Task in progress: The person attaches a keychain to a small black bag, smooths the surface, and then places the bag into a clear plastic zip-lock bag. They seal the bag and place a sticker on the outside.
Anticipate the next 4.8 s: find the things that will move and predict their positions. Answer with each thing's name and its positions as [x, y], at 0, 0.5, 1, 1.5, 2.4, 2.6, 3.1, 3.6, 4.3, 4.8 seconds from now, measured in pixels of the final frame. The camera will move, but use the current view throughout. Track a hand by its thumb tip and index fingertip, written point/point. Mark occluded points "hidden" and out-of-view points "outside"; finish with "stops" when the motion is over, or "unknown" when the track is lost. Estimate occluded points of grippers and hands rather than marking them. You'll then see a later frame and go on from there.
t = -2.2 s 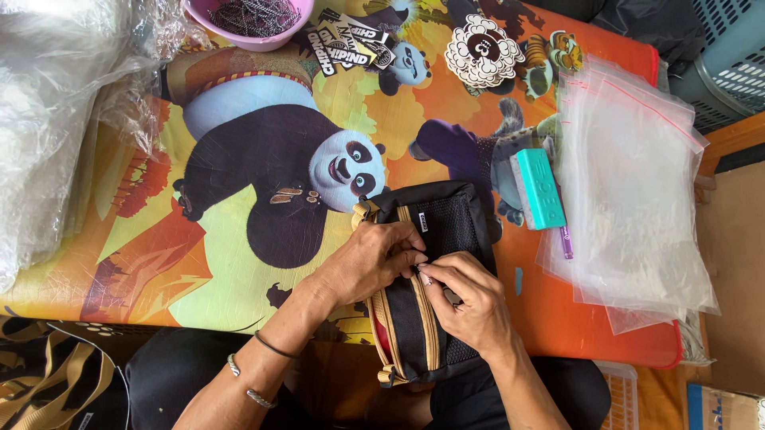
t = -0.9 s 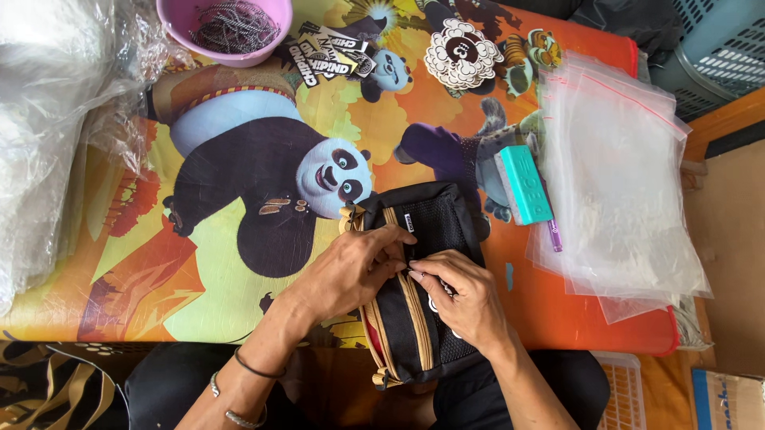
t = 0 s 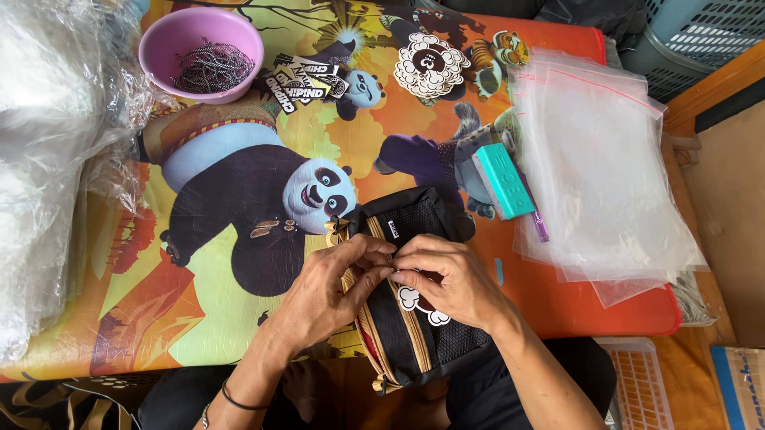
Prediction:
left hand: [387, 269]/[395, 256] [399, 271]/[404, 268] [392, 264]/[399, 268] [385, 261]/[396, 255] [377, 272]/[389, 267] [374, 263]/[392, 257] [377, 265]/[389, 255] [372, 263]/[390, 254] [373, 266]/[395, 236] [368, 265]/[393, 261]
right hand: [395, 272]/[389, 272] [397, 271]/[397, 269] [415, 275]/[406, 250] [405, 274]/[396, 247] [397, 269]/[394, 270] [401, 265]/[393, 269] [399, 268]/[392, 268] [400, 265]/[391, 266] [399, 267]/[394, 265] [408, 264]/[400, 249]

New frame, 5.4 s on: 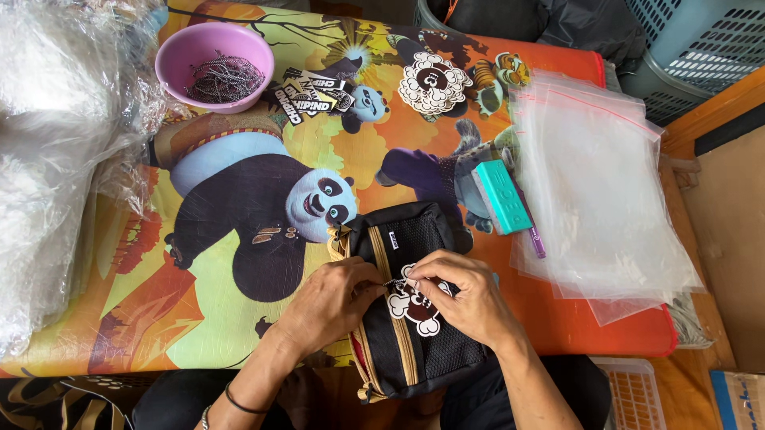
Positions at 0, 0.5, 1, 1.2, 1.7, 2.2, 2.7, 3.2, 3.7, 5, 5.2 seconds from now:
skull and crossbones tag: [420, 301] [418, 297] [419, 293] [419, 293] [418, 297] [422, 295] [417, 298] [416, 300] [417, 305] [430, 288] [431, 289]
left hand: [376, 286]/[386, 288] [394, 286]/[403, 287] [391, 281]/[392, 278] [393, 278]/[391, 273] [388, 284]/[395, 272] [394, 279]/[394, 276] [392, 287]/[395, 293] [383, 285]/[381, 292] [369, 279]/[363, 281] [379, 298]/[378, 283] [396, 308]/[378, 279]
right hand: [416, 279]/[406, 280] [407, 300]/[394, 299] [404, 267]/[399, 263] [404, 267]/[401, 266] [406, 269]/[406, 269] [407, 272]/[407, 277] [415, 287]/[403, 258] [408, 290]/[403, 265] [428, 307]/[411, 281] [419, 310]/[411, 258] [423, 310]/[410, 259]

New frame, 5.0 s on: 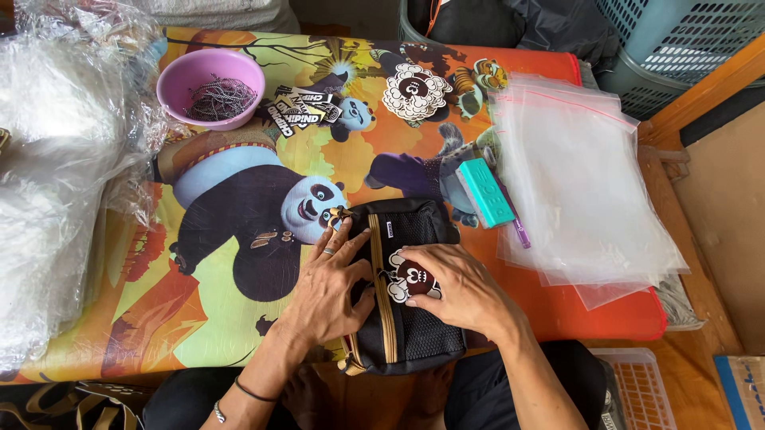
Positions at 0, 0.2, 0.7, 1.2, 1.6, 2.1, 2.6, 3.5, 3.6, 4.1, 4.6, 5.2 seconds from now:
small black bag with tan zippers: [400, 287] [400, 285] [396, 278] [396, 250] [391, 248] [388, 245] [385, 245] [392, 248] stops
skull and crossbones tag: [415, 278] [415, 278] [406, 244] stops
left hand: [372, 294]/[370, 280] [388, 302]/[369, 276] [352, 261]/[321, 218] [376, 257]/[340, 212] [349, 195]/[332, 175] [362, 188]/[341, 171] [355, 190]/[329, 175] [359, 258]/[354, 223] [358, 258]/[354, 223] [358, 257]/[357, 222] [360, 258]/[359, 222] [383, 242]/[359, 204]
right hand: [410, 303]/[399, 254] [413, 303]/[398, 255] [444, 276]/[450, 231] [426, 261]/[434, 223] [422, 265]/[428, 229] [419, 264]/[426, 231] [419, 263]/[427, 230] [422, 263]/[428, 233] [422, 263]/[428, 232] [423, 265]/[429, 236] [423, 260]/[429, 232] [401, 257]/[406, 209]

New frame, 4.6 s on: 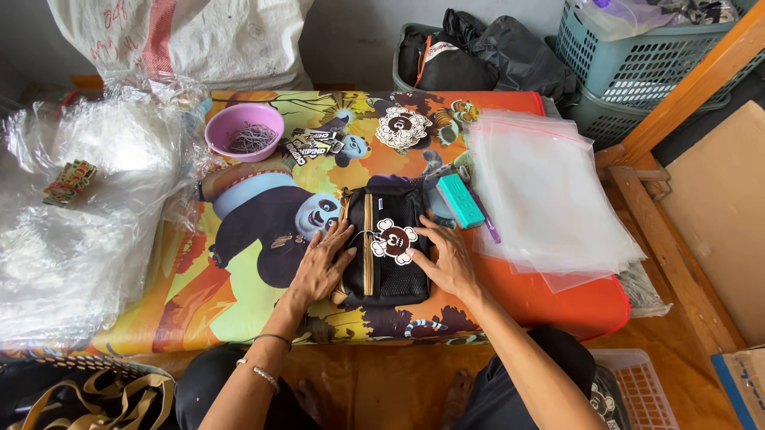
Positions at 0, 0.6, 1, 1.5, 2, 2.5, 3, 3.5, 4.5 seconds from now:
left hand: [356, 251]/[355, 224] [374, 237]/[356, 211] [394, 267]/[370, 220] [394, 278]/[376, 232] [383, 261]/[363, 200] [382, 291]/[363, 229] [372, 255]/[358, 198] [366, 263]/[353, 212] [357, 259]/[341, 216]
right hand: [408, 253]/[412, 231] [389, 249]/[393, 213] [392, 244]/[397, 220] [368, 205]/[367, 183] [401, 261]/[398, 211] [399, 271]/[396, 212] [456, 191]/[460, 189] [449, 216]/[467, 196] [406, 245]/[401, 208]

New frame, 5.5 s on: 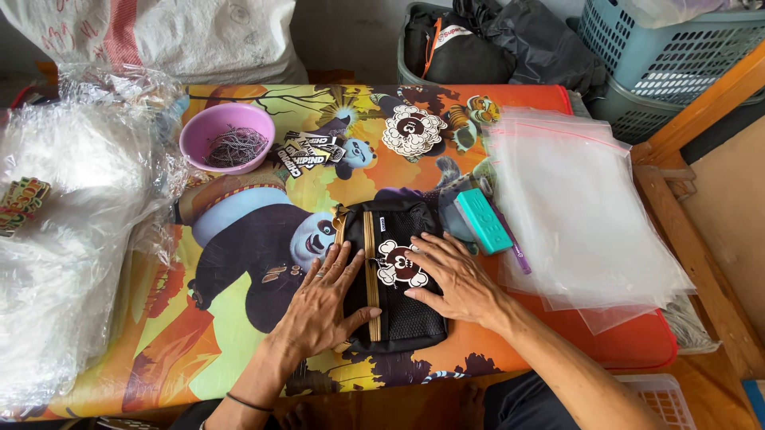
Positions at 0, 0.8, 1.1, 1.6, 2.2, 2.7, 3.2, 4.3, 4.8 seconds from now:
purple toothbrush: [513, 244] [513, 244] [515, 235] [518, 223] [521, 207] [380, 269] [373, 252] [407, 235] [384, 228]
left hand: [379, 311]/[363, 250] [375, 318]/[353, 254] [411, 346]/[395, 276] [403, 347]/[387, 279] [407, 348]/[388, 280] [409, 367]/[400, 309] [370, 355]/[336, 281] [421, 337]/[400, 273] [418, 335]/[399, 275]
right hand: [407, 292]/[403, 252] [416, 292]/[416, 242] [472, 232]/[488, 206] [521, 246]/[519, 220] [547, 234]/[531, 200] [410, 261]/[412, 261] [405, 252]/[412, 252] [428, 230]/[444, 235] [405, 230]/[416, 236]

